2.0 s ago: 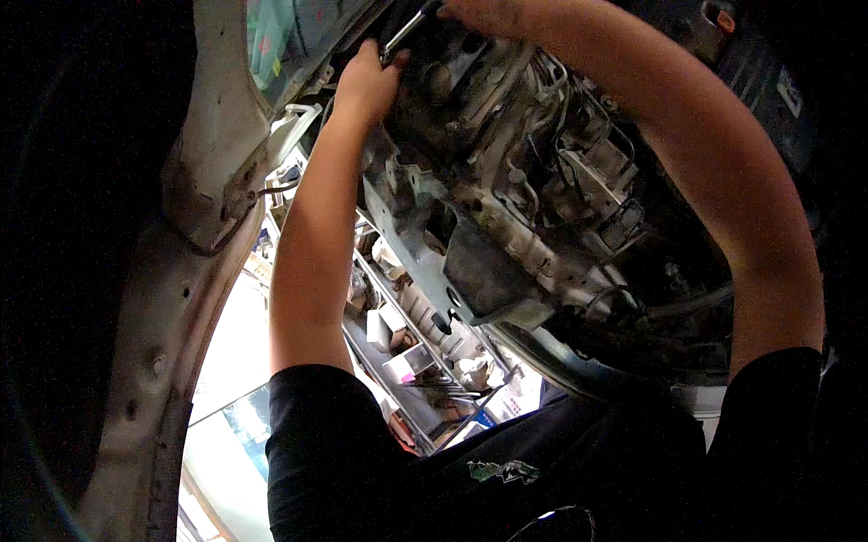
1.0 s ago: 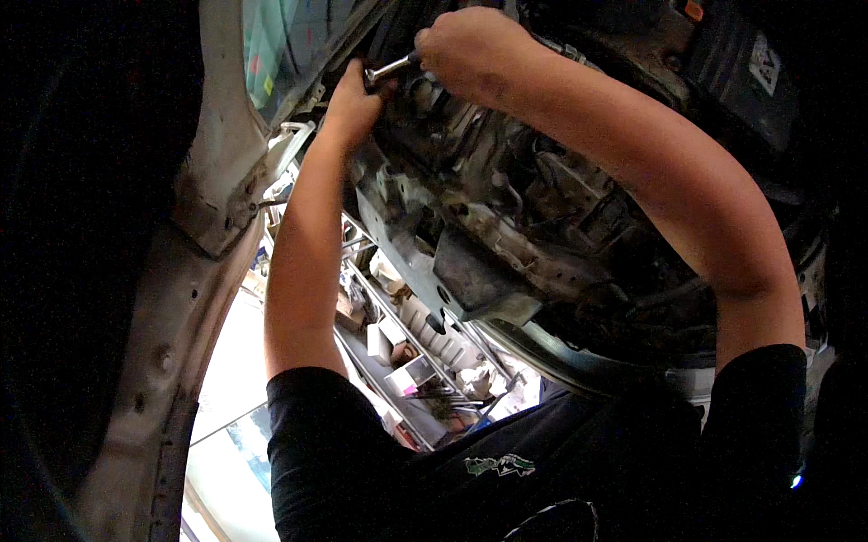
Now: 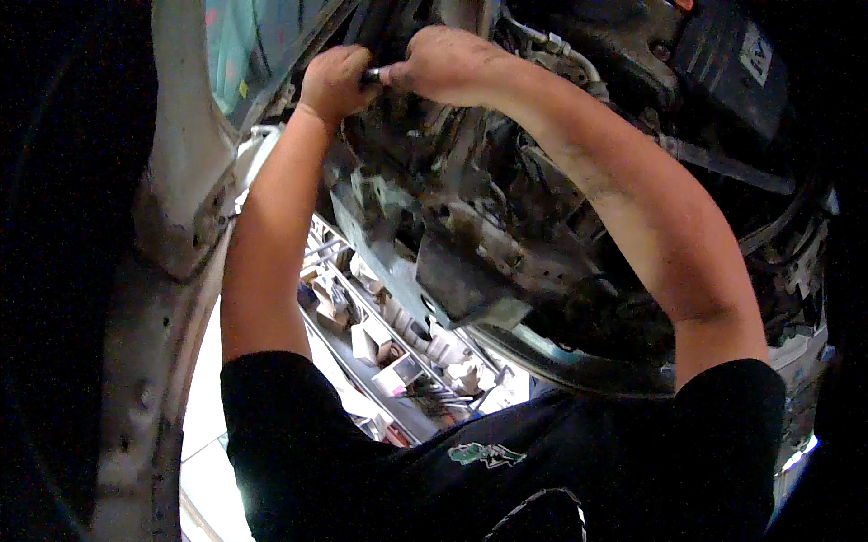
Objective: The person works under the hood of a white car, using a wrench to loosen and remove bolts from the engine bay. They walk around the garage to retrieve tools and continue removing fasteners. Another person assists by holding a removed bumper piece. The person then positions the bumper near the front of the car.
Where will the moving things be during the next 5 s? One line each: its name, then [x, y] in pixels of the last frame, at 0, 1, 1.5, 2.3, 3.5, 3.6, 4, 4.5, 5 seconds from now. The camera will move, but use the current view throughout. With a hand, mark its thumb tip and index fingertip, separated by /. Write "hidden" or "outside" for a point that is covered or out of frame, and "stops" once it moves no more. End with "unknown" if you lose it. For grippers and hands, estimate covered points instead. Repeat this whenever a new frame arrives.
chrome ratchet wrench with socket: [376, 75] [372, 38] [379, 30] [382, 31] [510, 269] [611, 354] [724, 383] [704, 371] [719, 350]
left hand: [385, 73]/[363, 65] [390, 40]/[365, 49] [389, 41]/[364, 50] [381, 39]/[366, 43] [390, 293]/[348, 281] [508, 390]/[519, 409] [638, 360]/[639, 339] [653, 337]/[637, 313] [669, 343]/[654, 316]
right hand: [382, 75]/[423, 75] [391, 27]/[415, 12] [408, 21]/[409, 20] [417, 26]/[418, 25] [574, 280]/[605, 240] [638, 326]/[665, 295] [741, 353]/[754, 342] [717, 330]/[735, 332] [728, 311]/[745, 305]

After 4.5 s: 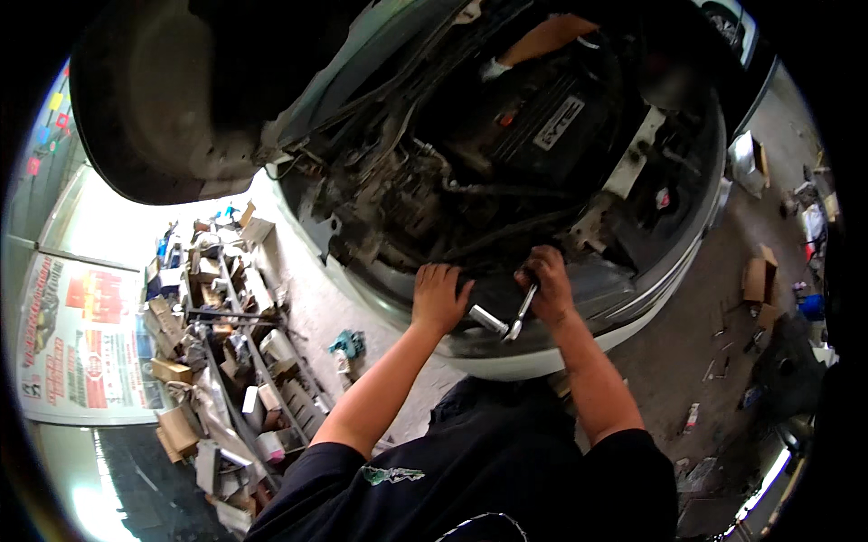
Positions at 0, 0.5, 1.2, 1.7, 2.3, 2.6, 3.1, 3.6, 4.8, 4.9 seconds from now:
chrome ratchet wrench with socket: [523, 308] [539, 303] [624, 371] [624, 494] [634, 485] [680, 468] [690, 423] [723, 342] [761, 462] [766, 459]
left hand: [472, 283]/[459, 269] [482, 281]/[470, 268] [475, 275]/[460, 261] [467, 269]/[453, 254] [443, 255]/[431, 245] [441, 260]/[431, 245] [507, 228]/[494, 213] [613, 214]/[604, 198] [763, 298]/[759, 297] [765, 299]/[760, 298]
right hand: [522, 274]/[532, 264] [535, 270]/[542, 257] [627, 364]/[637, 364] [623, 475]/[618, 472] [635, 472]/[631, 472] [674, 457]/[669, 457] [688, 409]/[684, 410] [716, 339]/[711, 348] [762, 456]/[761, 454] [767, 453]/[766, 452]

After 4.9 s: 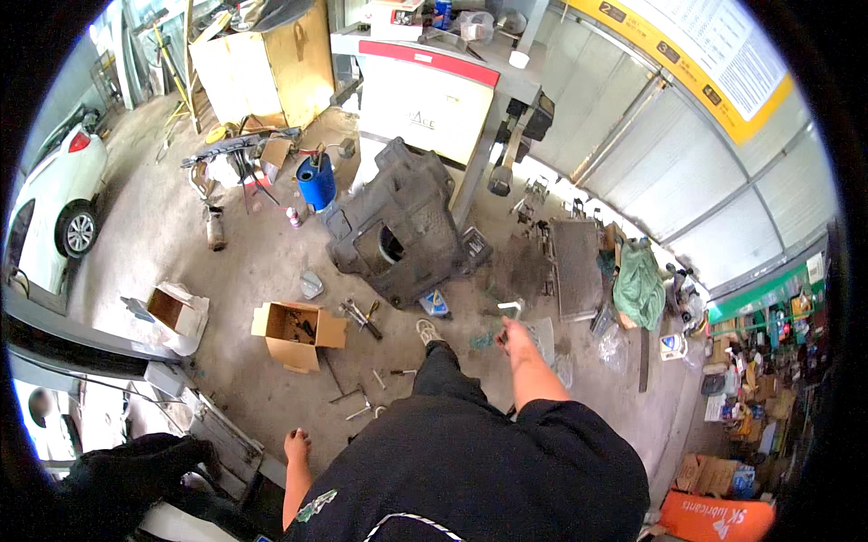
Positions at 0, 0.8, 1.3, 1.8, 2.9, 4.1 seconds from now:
chrome ratchet wrench with socket: [515, 316] [502, 64] [493, 65] hidden hidden hidden
left hand: [300, 427]/[301, 428] [331, 354]/[332, 358] [369, 409]/[367, 420] [394, 396]/[393, 406] [480, 499]/[484, 495] outside
right hand: [507, 316]/[504, 324] [501, 81]/[506, 85] [500, 70]/[508, 72] [462, 137]/[459, 130] [327, 447]/[322, 436] outside

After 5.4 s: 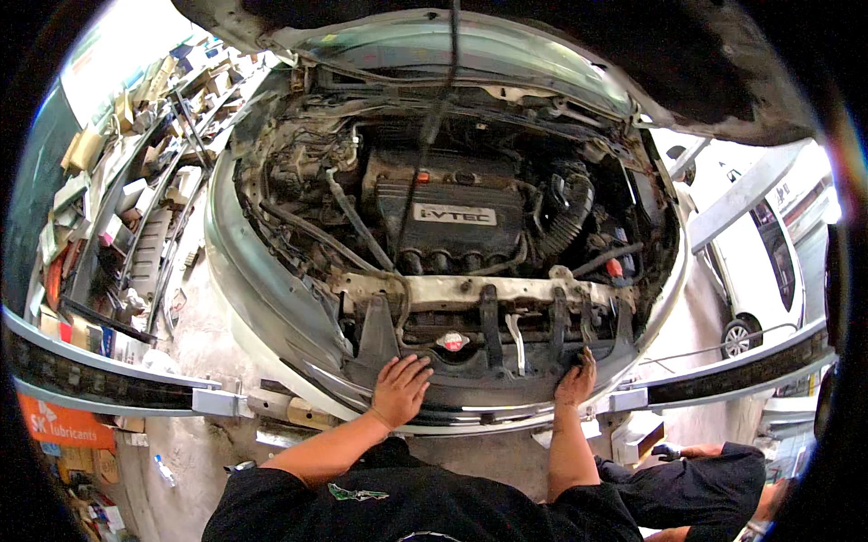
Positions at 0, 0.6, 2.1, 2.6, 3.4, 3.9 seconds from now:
left hand: [424, 384]/[428, 371] [373, 427]/[369, 414] [403, 433]/[398, 425] [461, 517]/[459, 510] [401, 520]/[393, 510] [300, 517]/[293, 511]
right hand: [578, 360]/[580, 352] [519, 468]/[523, 463] outside outside outside outside

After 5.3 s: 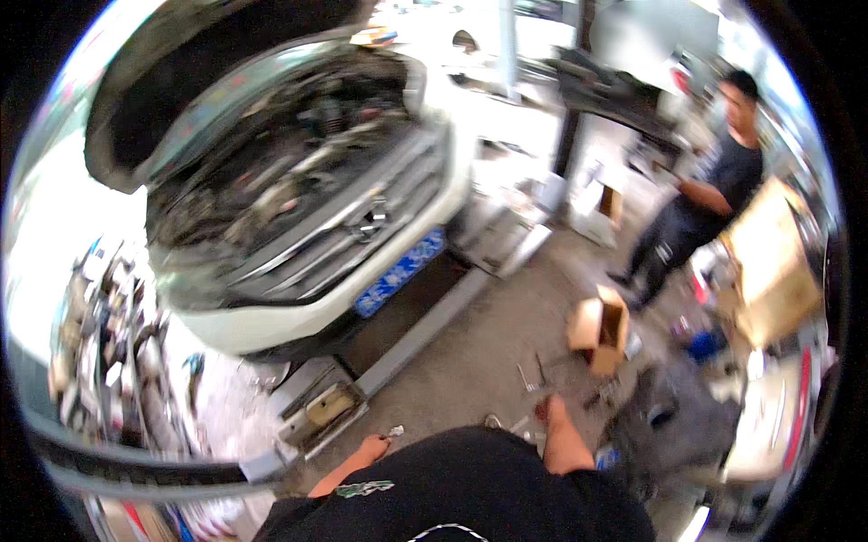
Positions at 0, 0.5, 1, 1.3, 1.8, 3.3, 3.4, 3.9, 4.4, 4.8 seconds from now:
long curved black plastic car panel: [617, 98] [617, 98] [617, 98] [617, 98] [617, 98] [711, 303] [708, 298] [700, 300] [704, 311] [714, 313]
small silver metal part: hidden hidden hidden hidden [386, 435] [426, 435] stops
left hand: [383, 442]/[378, 444] [400, 461]/[396, 463] [372, 512]/[369, 513] [349, 485]/[349, 486] [387, 431]/[386, 433] [430, 436]/[424, 436] [425, 433]/[419, 433] stops
right hand: [534, 392]/[529, 398] [499, 398]/[497, 392] [470, 396]/[473, 391] [517, 400]/[516, 400] [544, 407]/[544, 411] [683, 423]/[678, 417] [677, 425]/[672, 420] [668, 432]/[658, 431] [672, 422]/[665, 420] [629, 423]/[624, 425]

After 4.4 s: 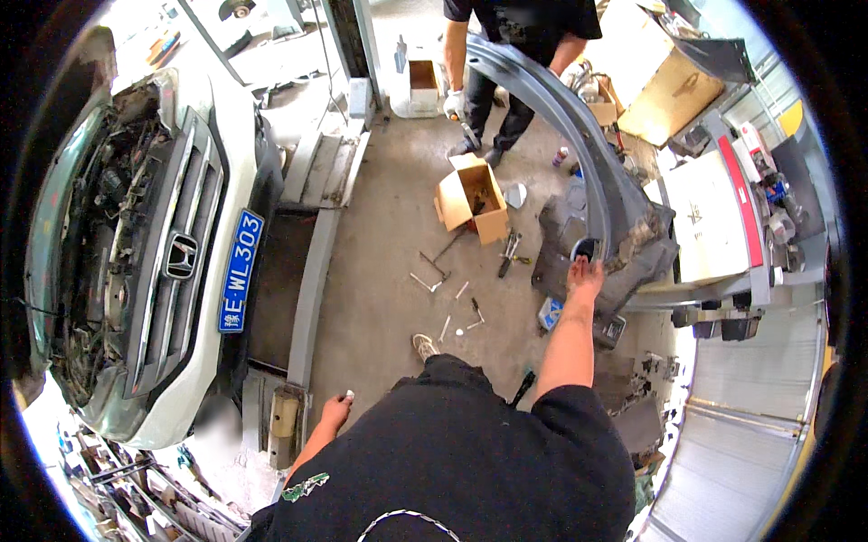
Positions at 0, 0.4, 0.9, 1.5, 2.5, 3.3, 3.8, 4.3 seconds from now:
small silver metal part: [349, 396] [349, 396] [339, 400] hidden hidden hidden [317, 532] hidden
left hand: [350, 398]/[347, 400] [353, 399]/[350, 402] [346, 399]/[343, 401] [346, 425]/[347, 429] [414, 452]/[416, 455] [347, 502]/[350, 499] [311, 524]/[316, 525] [232, 528]/[232, 528]
right hand: [598, 260]/[590, 260] [551, 278]/[547, 282] [506, 308]/[508, 313] [505, 386]/[511, 392] [449, 336]/[451, 335] [355, 364]/[359, 360] [256, 396]/[258, 387] [127, 396]/[120, 384]

